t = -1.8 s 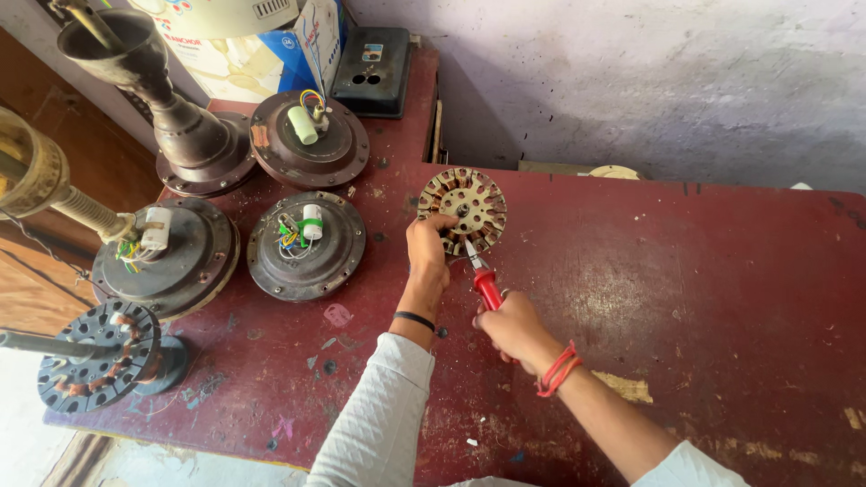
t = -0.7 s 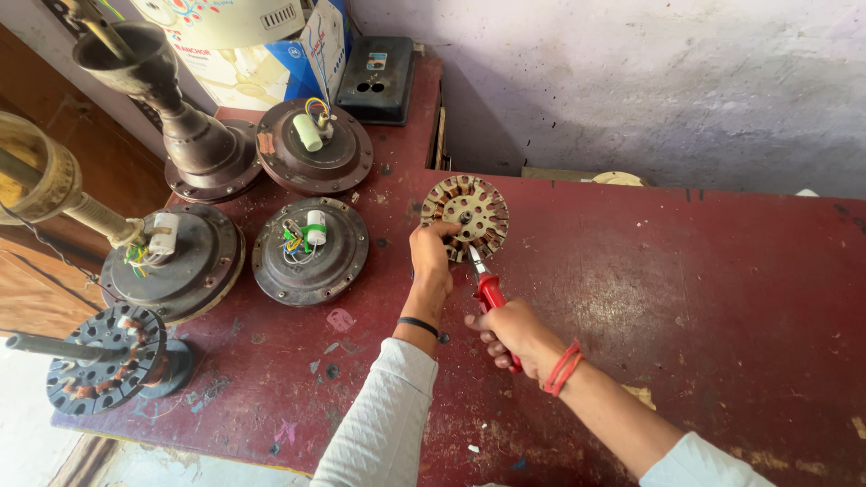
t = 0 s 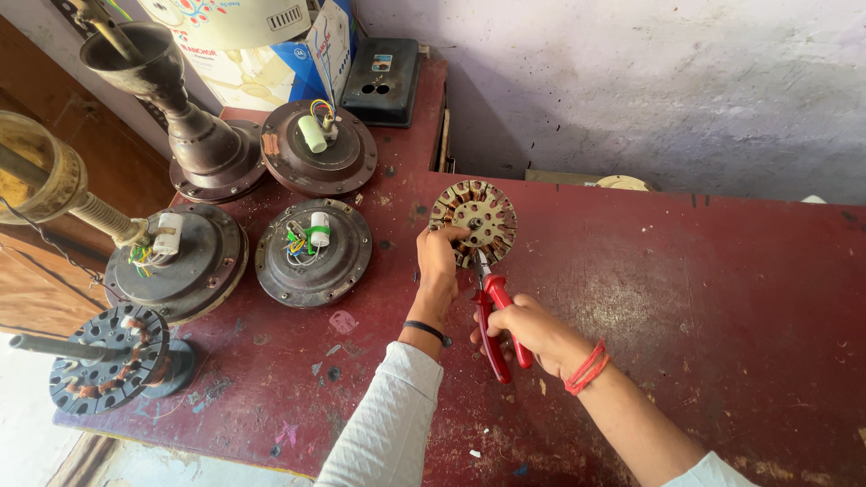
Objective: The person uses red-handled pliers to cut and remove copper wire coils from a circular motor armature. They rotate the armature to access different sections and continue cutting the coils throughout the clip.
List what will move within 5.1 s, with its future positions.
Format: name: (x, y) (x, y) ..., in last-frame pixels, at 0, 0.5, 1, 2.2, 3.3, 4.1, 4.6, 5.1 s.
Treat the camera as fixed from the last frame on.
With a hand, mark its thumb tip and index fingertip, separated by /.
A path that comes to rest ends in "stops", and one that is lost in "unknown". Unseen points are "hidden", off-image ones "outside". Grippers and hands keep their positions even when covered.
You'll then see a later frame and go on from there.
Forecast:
right hand: (491, 326)/(482, 323) (468, 313)/(481, 323) (487, 325)/(479, 325) (466, 317)/(483, 318) (498, 318)/(486, 322) (489, 327)/(495, 324) (500, 332)/(501, 324) (501, 323)/(494, 328)

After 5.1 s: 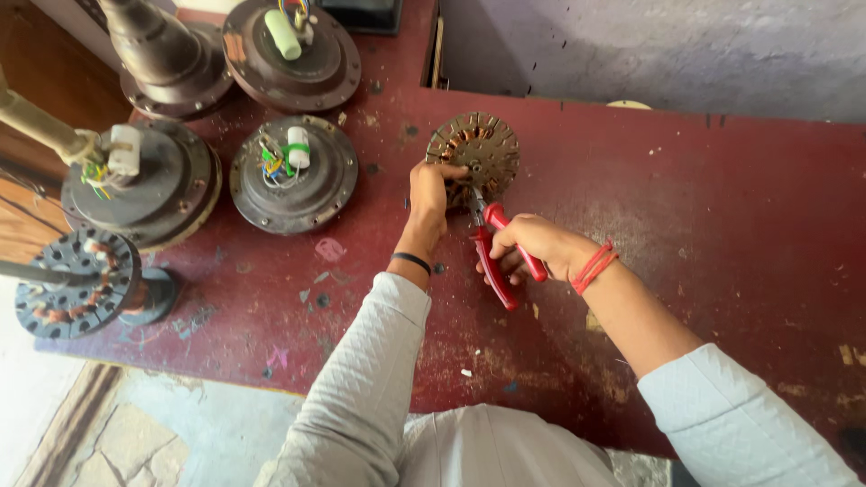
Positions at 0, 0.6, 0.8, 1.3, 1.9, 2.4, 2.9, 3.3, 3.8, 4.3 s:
red-handled pliers: (497, 238) (495, 250) (496, 252) (498, 253) (505, 249) (512, 256) (507, 250) (511, 247) (516, 224) (513, 241)
left hand: (459, 166)/(462, 161) (466, 188)/(465, 169) (465, 198)/(463, 174) (467, 203)/(461, 174) stops
right hand: (496, 251)/(488, 256) (495, 258)/(482, 267) (499, 258)/(484, 264) (497, 259)/(486, 265) (513, 257)/(490, 261) (523, 270)/(497, 255) (513, 260)/(493, 259) (519, 253)/(498, 258) (515, 228)/(511, 244) (475, 241)/(505, 255)

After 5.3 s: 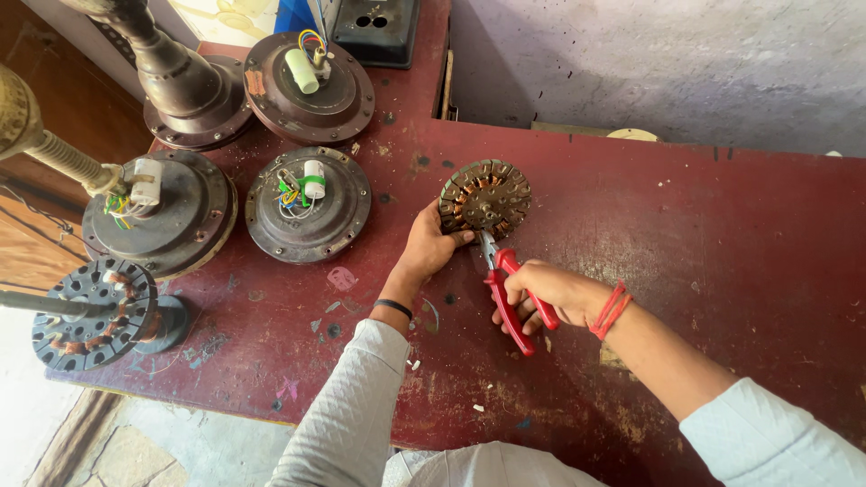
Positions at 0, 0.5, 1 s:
red-handled pliers: (510, 285) (545, 258) (555, 262)
left hand: (474, 234)/(467, 200) (465, 225)/(460, 202) (443, 220)/(433, 189)
right hand: (514, 296)/(503, 300) (545, 288)/(556, 290) (536, 267)/(567, 215)

